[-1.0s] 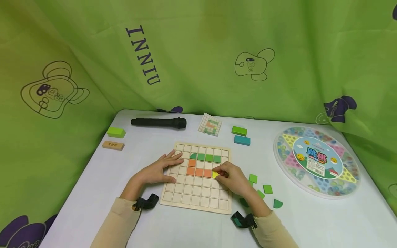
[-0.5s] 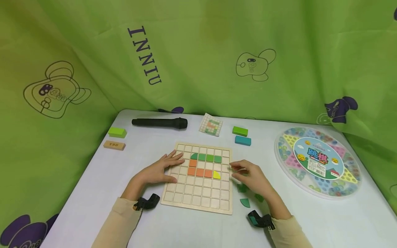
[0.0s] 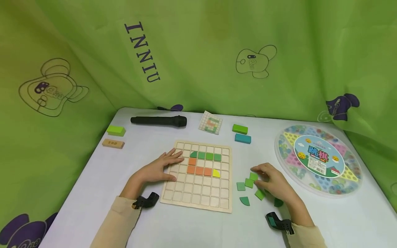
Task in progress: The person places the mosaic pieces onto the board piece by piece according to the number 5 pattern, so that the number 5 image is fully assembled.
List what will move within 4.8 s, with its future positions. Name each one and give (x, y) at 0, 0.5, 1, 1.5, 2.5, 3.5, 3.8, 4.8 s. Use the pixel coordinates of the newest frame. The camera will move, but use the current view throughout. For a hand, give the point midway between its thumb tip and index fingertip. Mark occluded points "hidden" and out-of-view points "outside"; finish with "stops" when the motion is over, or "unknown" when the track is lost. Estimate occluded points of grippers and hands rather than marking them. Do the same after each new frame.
green square tile: (254, 176) (250, 169) (225, 179) (216, 182) stops
green square tile: (249, 183) (249, 183) (249, 183) (249, 183) (249, 183) (239, 183) (226, 189) (215, 190)
right hand: (253, 177) (251, 170) (225, 181) (215, 184) (237, 181) (239, 185) (224, 191) (220, 192)

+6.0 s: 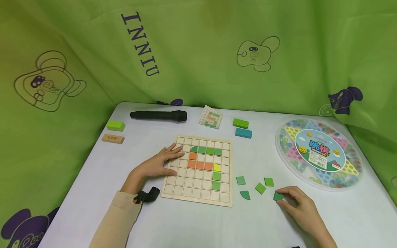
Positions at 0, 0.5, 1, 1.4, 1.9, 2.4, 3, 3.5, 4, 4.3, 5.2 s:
dark green quarter-circle tile: (278, 196) (248, 196) (218, 198) (215, 196) stops
teal-green square tile: (241, 180) (241, 180) (241, 180) (241, 180) (241, 180) (241, 180) (241, 180) (236, 181) (208, 193) stops
right hand: (277, 198) (247, 198) (216, 199) (213, 198) (212, 198) (214, 198) (242, 181) (238, 183) (208, 196) (206, 196) (223, 193)

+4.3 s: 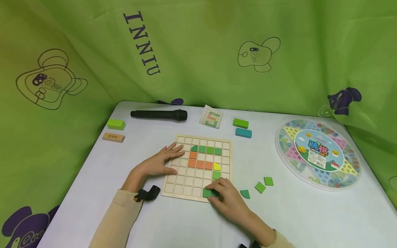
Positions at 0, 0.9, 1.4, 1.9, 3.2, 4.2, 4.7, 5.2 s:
green square tile: (260, 187) (260, 187) (260, 187) (260, 186) (197, 191) stops
dark green quarter-circle tile: (245, 194) (245, 194) (245, 194) (245, 194) (245, 194) (245, 194) (245, 194) (231, 193)
right hand: (206, 195) (223, 192) (260, 191) (262, 189) (196, 193) (234, 190) (245, 197) (230, 196)

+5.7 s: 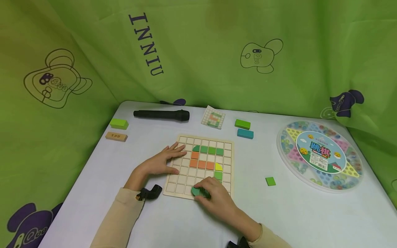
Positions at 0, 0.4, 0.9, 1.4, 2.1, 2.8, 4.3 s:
green square tile: (270, 181) (270, 181) (270, 181) (270, 181) (270, 181) (267, 179) (190, 181)
right hand: (193, 194) (187, 192) (187, 192) (188, 191) (252, 177) (267, 180) (187, 183)

